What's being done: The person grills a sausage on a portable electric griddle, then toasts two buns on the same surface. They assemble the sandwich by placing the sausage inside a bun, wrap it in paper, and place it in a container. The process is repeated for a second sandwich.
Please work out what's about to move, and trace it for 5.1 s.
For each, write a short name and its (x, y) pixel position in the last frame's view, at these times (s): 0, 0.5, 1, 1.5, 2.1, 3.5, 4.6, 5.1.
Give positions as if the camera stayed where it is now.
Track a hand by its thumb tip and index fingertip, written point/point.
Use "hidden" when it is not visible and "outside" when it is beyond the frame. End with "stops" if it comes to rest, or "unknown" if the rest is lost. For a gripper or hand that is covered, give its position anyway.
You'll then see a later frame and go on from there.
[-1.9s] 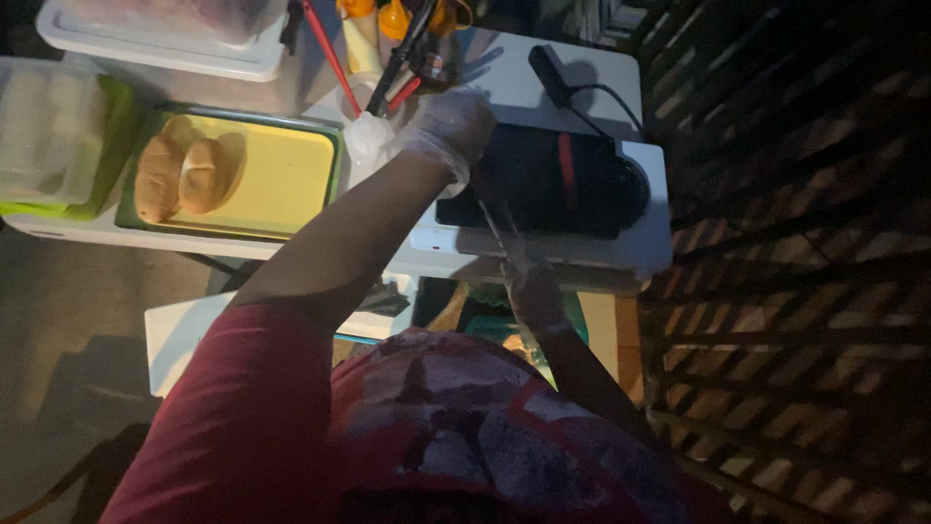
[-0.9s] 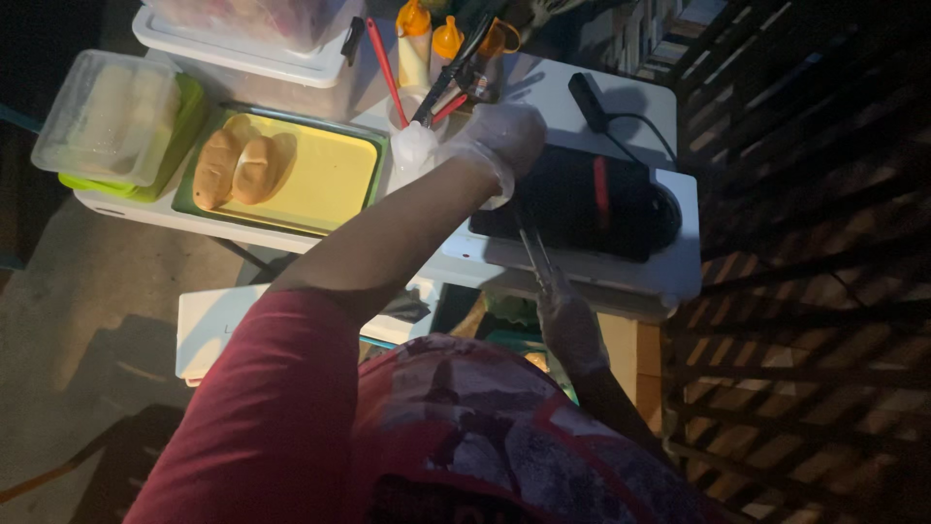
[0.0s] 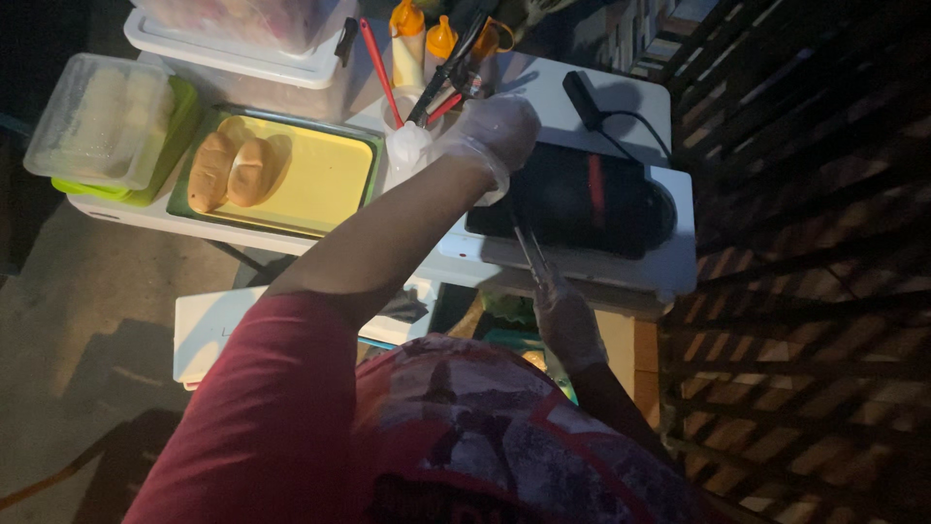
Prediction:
metal tongs with black tips: (529, 250) (528, 246) (529, 251) (529, 247) (527, 248) (568, 247) (527, 249) (525, 247)
left hand: (515, 132)/(513, 130) (520, 148)/(517, 149) (519, 141)/(518, 143) (520, 149)/(517, 149) (522, 148)/(516, 150) (480, 107)/(478, 103) (519, 116)/(511, 119) (519, 120)/(504, 119)
right hand: (538, 291)/(543, 271) (535, 289)/(547, 262) (534, 288)/(549, 260) (537, 285)/(551, 258) (531, 277)/(535, 265) (575, 299)/(572, 272) (523, 285)/(535, 262) (523, 282)/(532, 262)

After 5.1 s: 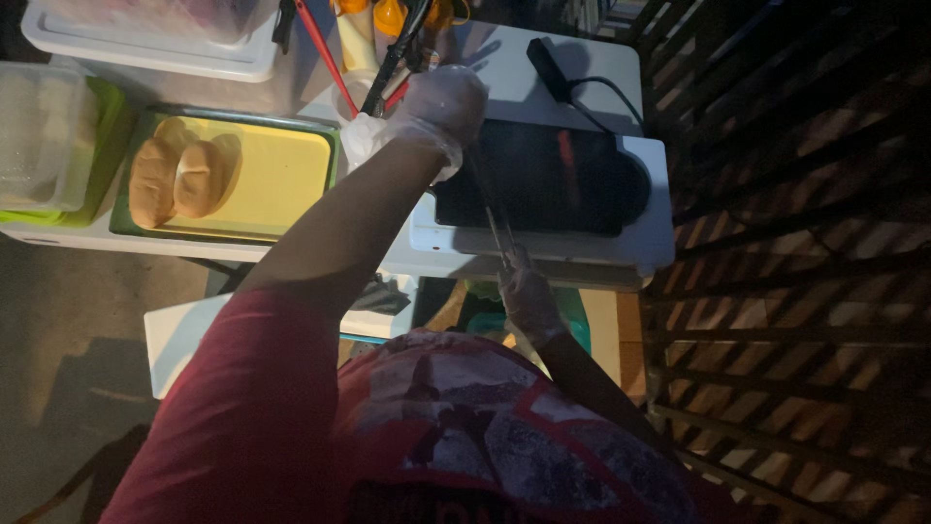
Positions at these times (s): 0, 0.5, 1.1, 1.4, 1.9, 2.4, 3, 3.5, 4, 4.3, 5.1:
metal tongs with black tips: (499, 230) (501, 230) (496, 229) (499, 225) (498, 227) (499, 228) (500, 227) (498, 228) (508, 224) (510, 219) (522, 219)
black knife: hidden hidden hidden hidden hidden hidden hidden hidden (460, 115) (423, 149) (425, 189)
red sausage: (482, 173) hidden hidden hidden hidden hidden hidden hidden (488, 163) (493, 159) (505, 162)
left hand: (476, 100)/(462, 100) (471, 101)/(469, 102) (480, 113)/(470, 106) (477, 98)/(476, 100) (484, 124)/(480, 124) (494, 126)/(490, 127) (494, 117)/(491, 122) (490, 154)/(482, 152) (431, 135)/(420, 123) (393, 191)/(414, 186) (418, 242)/(415, 226)
right hand: (500, 266)/(507, 245) (504, 269)/(511, 239) (500, 261)/(505, 233) (501, 266)/(507, 225) (500, 266)/(512, 227) (500, 263)/(505, 228) (500, 266)/(506, 224) (502, 268)/(505, 255) (525, 262)/(513, 264) (531, 262)/(511, 268) (530, 268)/(529, 253)

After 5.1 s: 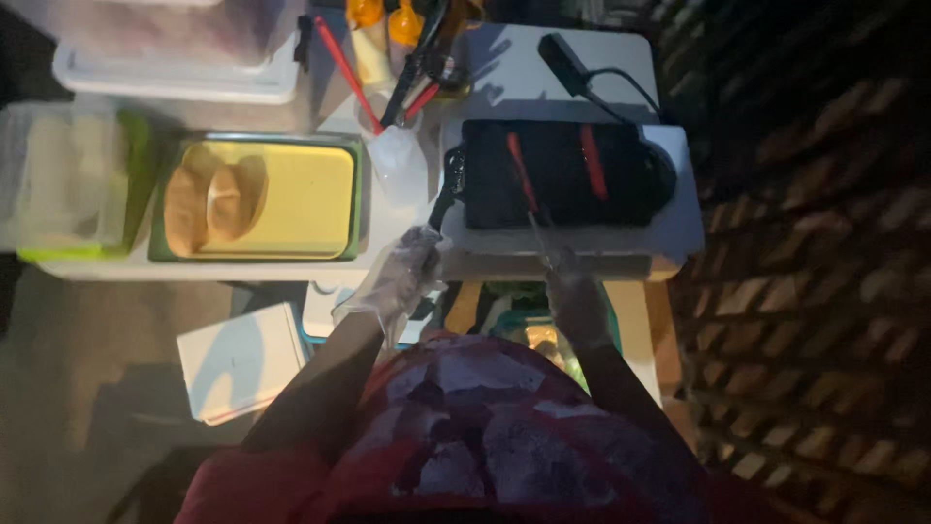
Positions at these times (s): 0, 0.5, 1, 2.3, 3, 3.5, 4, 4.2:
metal tongs with black tips: (540, 226) (566, 238) (662, 237) (577, 209) (559, 213) (554, 215) (601, 214) (610, 213)
black knife: (444, 201) (474, 204) (489, 202) (480, 200) (474, 178) (482, 182) (477, 192) (483, 194)
red sausage: (521, 170) (552, 176) (620, 175) (509, 165) (509, 165) (485, 162) (491, 162) (536, 177)
red sausage: (594, 162) (594, 162) (651, 176) (602, 166) (526, 165) (520, 170) (563, 161) (566, 162)
left hand: (439, 252)/(435, 237) (446, 234)/(457, 250) (461, 242)/(473, 257) (472, 234)/(475, 230) (464, 205)/(464, 204) (473, 205)/(474, 201) (474, 214)/(468, 216) (482, 213)/(479, 208)
right hand: (550, 274)/(548, 259) (570, 282)/(584, 256) (649, 278)/(657, 265) (580, 264)/(576, 246) (571, 265)/(562, 246) (571, 266)/(568, 244) (611, 271)/(599, 251) (612, 258)/(609, 242)

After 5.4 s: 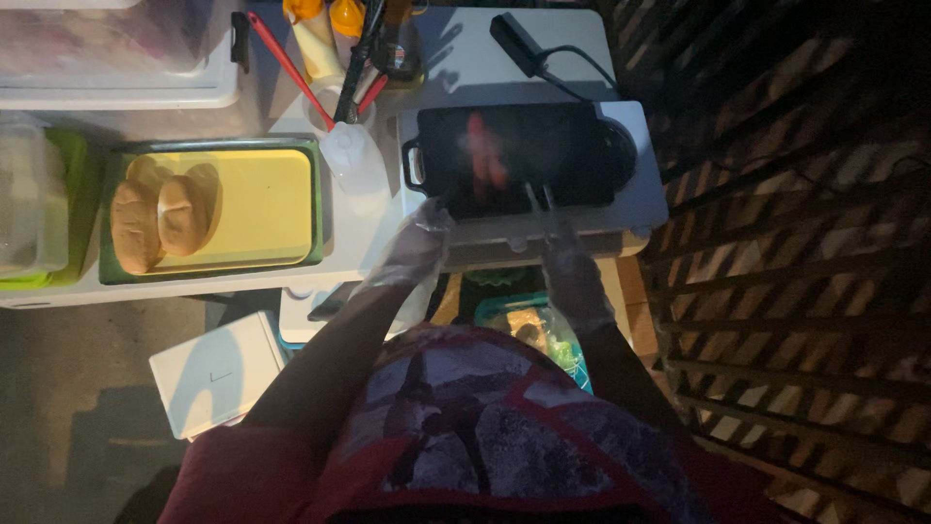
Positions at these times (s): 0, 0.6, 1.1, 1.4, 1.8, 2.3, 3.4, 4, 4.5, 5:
metal tongs with black tips: (540, 198) (529, 199) (536, 201) (542, 198) (522, 204) (559, 195) (552, 194) (505, 206) (526, 196) (539, 195)
black knife: (441, 192) (424, 200) (415, 202) (422, 204) (417, 208) (421, 206) hidden hidden hidden hidden
red sausage: (477, 157) (430, 155) (430, 158) (467, 160) (471, 160) (471, 160) (471, 160) (444, 167) (451, 158) (451, 158)
red sausage: (492, 151) (489, 153) (483, 155) (483, 155) (483, 157) (523, 147) (488, 145) (459, 151) (463, 151) (478, 148)
left hand: (447, 217)/(450, 209) (421, 220)/(421, 226) (410, 223)/(407, 221) (433, 226)/(425, 211) (423, 226)/(421, 222) (427, 225)/(427, 212) (432, 211)/(429, 209) (428, 213)/(430, 197) (420, 205)/(420, 205) (423, 226)/(421, 227)
right hand: (550, 253)/(546, 229) (543, 250)/(541, 231) (548, 254)/(542, 229) (550, 253)/(547, 229) (539, 261)/(529, 242) (565, 250)/(562, 238) (560, 243)/(559, 237) (519, 252)/(510, 240) (535, 245)/(532, 238) (549, 243)/(548, 236)

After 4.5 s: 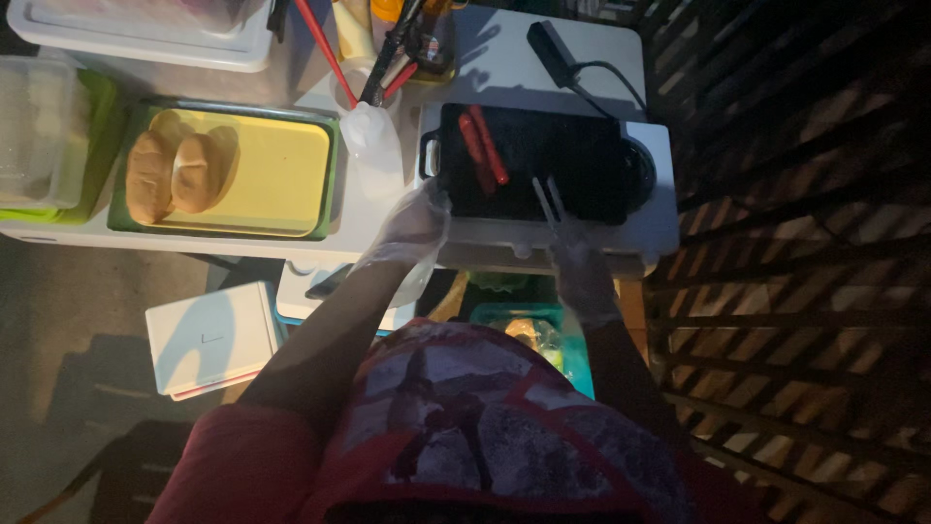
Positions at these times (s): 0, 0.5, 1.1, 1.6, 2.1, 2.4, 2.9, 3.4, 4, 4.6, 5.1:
metal tongs with black tips: (547, 198) (559, 198) (535, 219) (539, 227) (554, 205) (614, 196) (628, 192) (634, 178) (598, 185) (586, 183) (573, 168)
red sausage: (489, 146) (504, 144) (501, 160) (521, 160) (525, 152) (547, 164) (560, 193) (550, 198) (507, 198) (491, 197) (493, 202)
left hand: (440, 195)/(440, 196) (441, 216)/(438, 217) (437, 218)/(438, 207) (439, 207)/(439, 209) (442, 203)/(441, 197) (440, 202)/(439, 195) (437, 191)/(435, 191) (439, 201)/(443, 187) (436, 179)/(432, 175) (439, 181)/(436, 181) (437, 185)/(429, 189)
right hand: (550, 247)/(548, 240) (564, 247)/(564, 240) (550, 268)/(544, 257) (568, 270)/(558, 281) (569, 264)/(569, 245) (667, 245)/(656, 230) (695, 202)/(682, 189) (700, 180)/(684, 178) (668, 181)/(657, 170) (652, 179)/(637, 165) (609, 205)/(612, 180)

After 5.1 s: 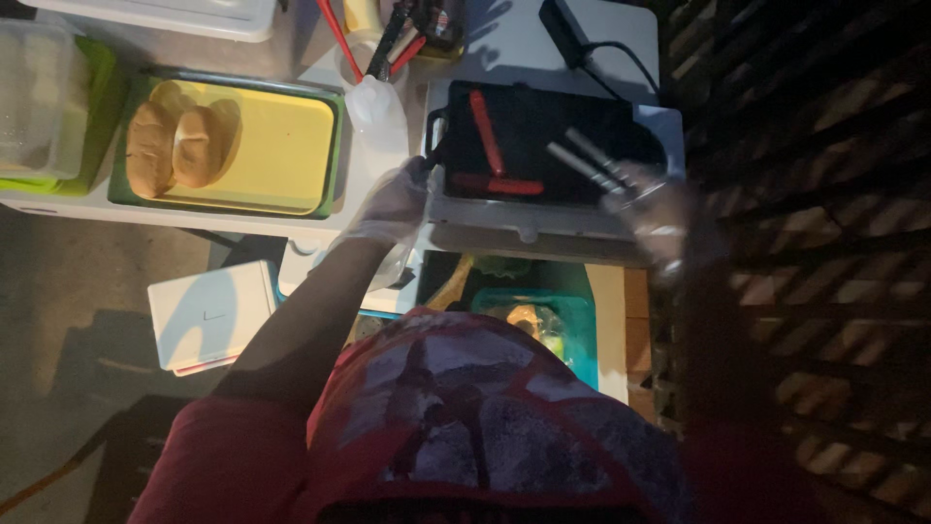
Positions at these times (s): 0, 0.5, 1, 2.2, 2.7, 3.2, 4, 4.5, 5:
metal tongs with black tips: (579, 157) (581, 174) (557, 184) (574, 176) (582, 172) (554, 182) (550, 183) (563, 178) (568, 180)
red sausage: (486, 132) (505, 131) (502, 136) (504, 142) (526, 130) (496, 139) (491, 147) (513, 129) (495, 149)
left hand: (438, 171)/(430, 175) (439, 182)/(444, 172) (441, 177)/(436, 181) (435, 183)/(438, 189) (432, 186)/(436, 182) (431, 192)/(435, 187) (428, 194)/(434, 192) (432, 194)/(434, 191) (430, 197)/(432, 205)
right hand: (614, 197)/(619, 170) (602, 213)/(611, 190) (586, 221)/(588, 202) (605, 218)/(613, 197) (608, 215)/(612, 193) (595, 222)/(580, 200) (582, 212)/(578, 202) (588, 208)/(595, 193) (592, 213)/(603, 197)

